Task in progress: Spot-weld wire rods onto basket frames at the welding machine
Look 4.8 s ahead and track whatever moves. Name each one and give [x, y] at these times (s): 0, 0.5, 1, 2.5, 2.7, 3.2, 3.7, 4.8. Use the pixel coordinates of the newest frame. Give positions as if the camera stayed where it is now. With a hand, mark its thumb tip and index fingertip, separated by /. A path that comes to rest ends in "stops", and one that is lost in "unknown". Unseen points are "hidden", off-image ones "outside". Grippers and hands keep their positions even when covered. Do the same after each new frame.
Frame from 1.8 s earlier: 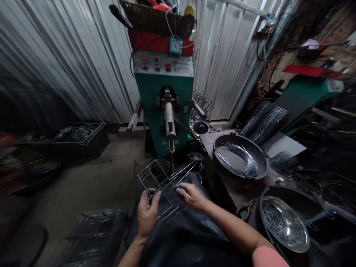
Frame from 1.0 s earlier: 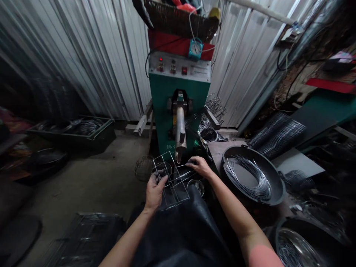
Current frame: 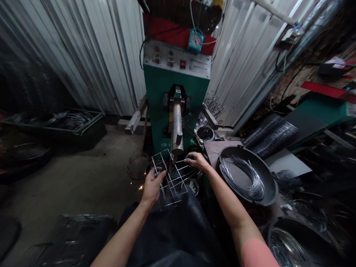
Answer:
wire basket frame with curved rods: [170, 178] [171, 178] [167, 174] [163, 173] [150, 193] [158, 231] [163, 250] [172, 228]
left hand: [167, 170]/[161, 168] [167, 170]/[162, 169] [165, 168]/[158, 168] [159, 169]/[153, 168] [130, 193]/[125, 189] [101, 201]/[102, 181] [159, 171]/[163, 162] [162, 167]/[167, 165]
right hand: [183, 160]/[185, 161] [186, 166]/[188, 164] [183, 164]/[184, 164] [180, 166]/[182, 164] [190, 175]/[190, 164] [173, 188]/[171, 183] [184, 165]/[180, 158] [181, 165]/[177, 164]

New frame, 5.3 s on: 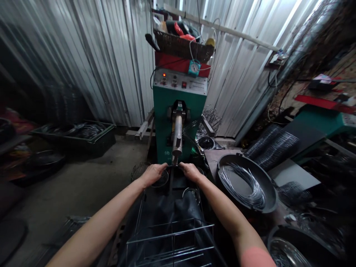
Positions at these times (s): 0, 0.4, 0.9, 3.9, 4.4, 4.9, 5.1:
wire basket frame with curved rods: [171, 225] [172, 226] [172, 226] hidden hidden [152, 211] [157, 210]
right hand: [180, 168]/[178, 168] [180, 167]/[181, 171] [181, 166]/[186, 172] [268, 247]/[264, 242] unknown

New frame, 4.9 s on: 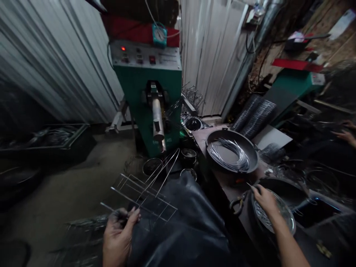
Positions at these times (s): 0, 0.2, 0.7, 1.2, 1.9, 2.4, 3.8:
wire basket frame with curved rods: [146, 194] [151, 192] [146, 191] [149, 184] [146, 177] [145, 177] [147, 180]
short wire piece: hidden [194, 170] [167, 166] [166, 159] [165, 153] [168, 149] hidden
left hand: [138, 209]/[129, 211] [143, 208]/[135, 209] [137, 202]/[130, 204] [139, 189]/[133, 192] [141, 179]/[134, 182] stops

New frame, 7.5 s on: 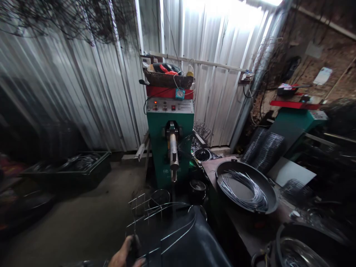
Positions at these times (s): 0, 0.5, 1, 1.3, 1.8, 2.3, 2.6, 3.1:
wire basket frame with curved rods: hidden [156, 221] [159, 227] [153, 234] [157, 224] [154, 219] [155, 216] [156, 208]
short wire piece: hidden hidden hidden [189, 208] [179, 193] [177, 191] [176, 189] [175, 183]

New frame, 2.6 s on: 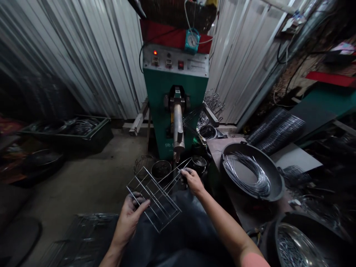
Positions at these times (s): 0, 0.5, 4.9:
wire basket frame with curved rods: [156, 197] [158, 189] [48, 232]
left hand: [148, 200]/[140, 194] [151, 191]/[143, 186] [9, 255]/[26, 242]
right hand: [181, 170]/[181, 175] [180, 163]/[181, 169] [182, 192]/[183, 190]

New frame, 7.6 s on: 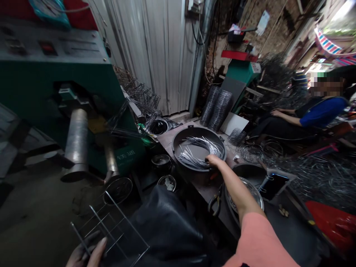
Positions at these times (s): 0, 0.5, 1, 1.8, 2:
wire basket frame: hidden hidden [105, 240] [66, 225] [83, 218]
bunch of curved wire rods: hidden [203, 144] [195, 130] [124, 180] [125, 179]
right hand: [207, 164]/[205, 164] [208, 149]/[206, 147] [200, 129]/[198, 127] [139, 171]/[140, 170] [136, 173]/[137, 172]

